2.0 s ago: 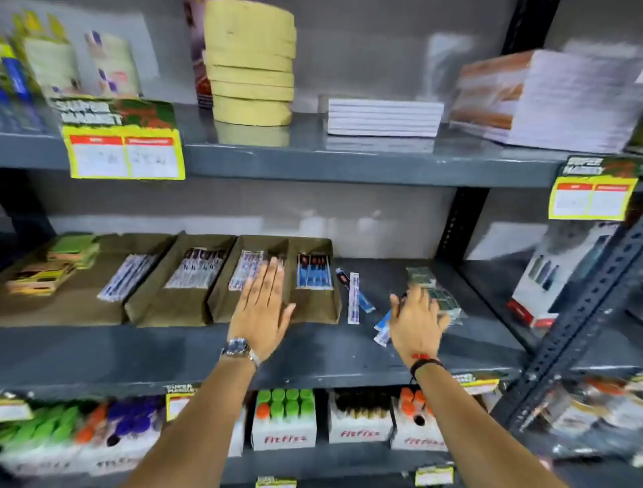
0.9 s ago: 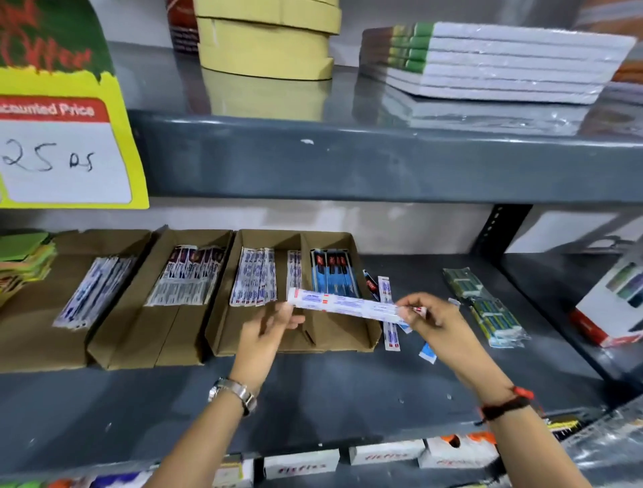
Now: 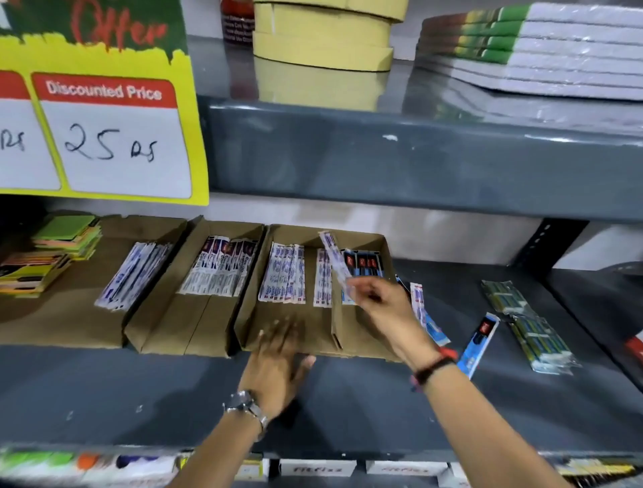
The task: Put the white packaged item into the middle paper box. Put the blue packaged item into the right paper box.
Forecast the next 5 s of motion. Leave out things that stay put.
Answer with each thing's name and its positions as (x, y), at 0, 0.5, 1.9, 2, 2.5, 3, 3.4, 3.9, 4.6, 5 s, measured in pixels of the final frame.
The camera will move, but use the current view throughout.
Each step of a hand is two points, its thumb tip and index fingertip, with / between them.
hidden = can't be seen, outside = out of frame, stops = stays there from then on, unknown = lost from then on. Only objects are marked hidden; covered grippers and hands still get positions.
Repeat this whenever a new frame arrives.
white packaged pen: (339, 264) (311, 262) hidden hidden hidden hidden hidden hidden hidden hidden
blue packaged pen: (477, 345) (477, 345) (433, 305) (426, 314) (410, 275) (366, 275) (366, 278) (366, 278) hidden hidden
white packaged pen: (418, 307) (418, 307) (418, 307) (418, 307) (418, 307) (418, 307) (418, 307) (437, 322) (376, 284) (353, 246)
left hand: (317, 349)/(294, 318) (310, 382)/(295, 342) (364, 299)/(353, 284) (371, 290)/(371, 283) (340, 277)/(340, 272) (345, 358)/(316, 339) (338, 366)/(313, 322) (333, 362)/(312, 320) (300, 267)/(314, 276) (302, 315)/(288, 301)
right hand: (348, 293)/(339, 284) (322, 283)/(311, 291) (469, 323)/(465, 319) (452, 322)/(447, 316) (458, 296)/(448, 290) (372, 274)/(366, 276) (411, 291)/(394, 281) (445, 330)/(441, 331) (413, 279)/(397, 277) (375, 267)/(364, 259)

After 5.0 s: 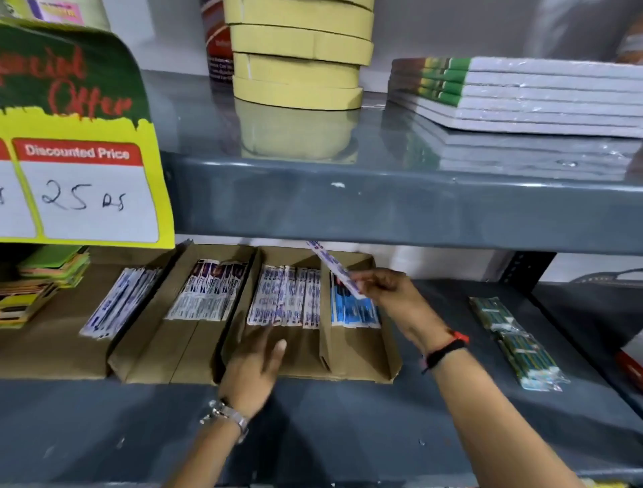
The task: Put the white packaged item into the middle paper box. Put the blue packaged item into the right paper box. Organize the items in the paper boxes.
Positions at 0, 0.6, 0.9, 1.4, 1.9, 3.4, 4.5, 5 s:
white packaged pen: (337, 269) (300, 289) (304, 295) hidden hidden hidden hidden hidden
blue packaged pen: (415, 326) (415, 326) (415, 326) (418, 327) (407, 300) (364, 298) stops
left hand: (286, 340)/(275, 324) (289, 401)/(276, 361) (291, 398)/(279, 360) (320, 377)/(302, 337) (333, 304)/(323, 292) (330, 324)/(303, 285) (322, 293)/(309, 255) (281, 324)/(290, 291)
right hand: (360, 288)/(350, 280) (303, 306)/(304, 309) (327, 287)/(319, 287) (437, 354)/(435, 356) (452, 289)/(441, 291) (366, 304)/(363, 295) (364, 294)/(355, 284) (293, 329)/(297, 310)

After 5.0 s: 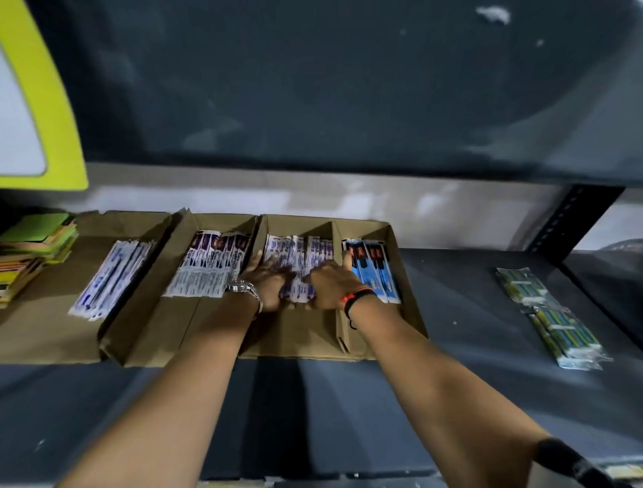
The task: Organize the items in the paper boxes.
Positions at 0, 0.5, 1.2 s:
left hand: (290, 299)/(300, 264) (284, 292)/(301, 270) (287, 283)/(299, 242)
right hand: (305, 305)/(307, 284) (307, 297)/(305, 281) (335, 282)/(329, 259)

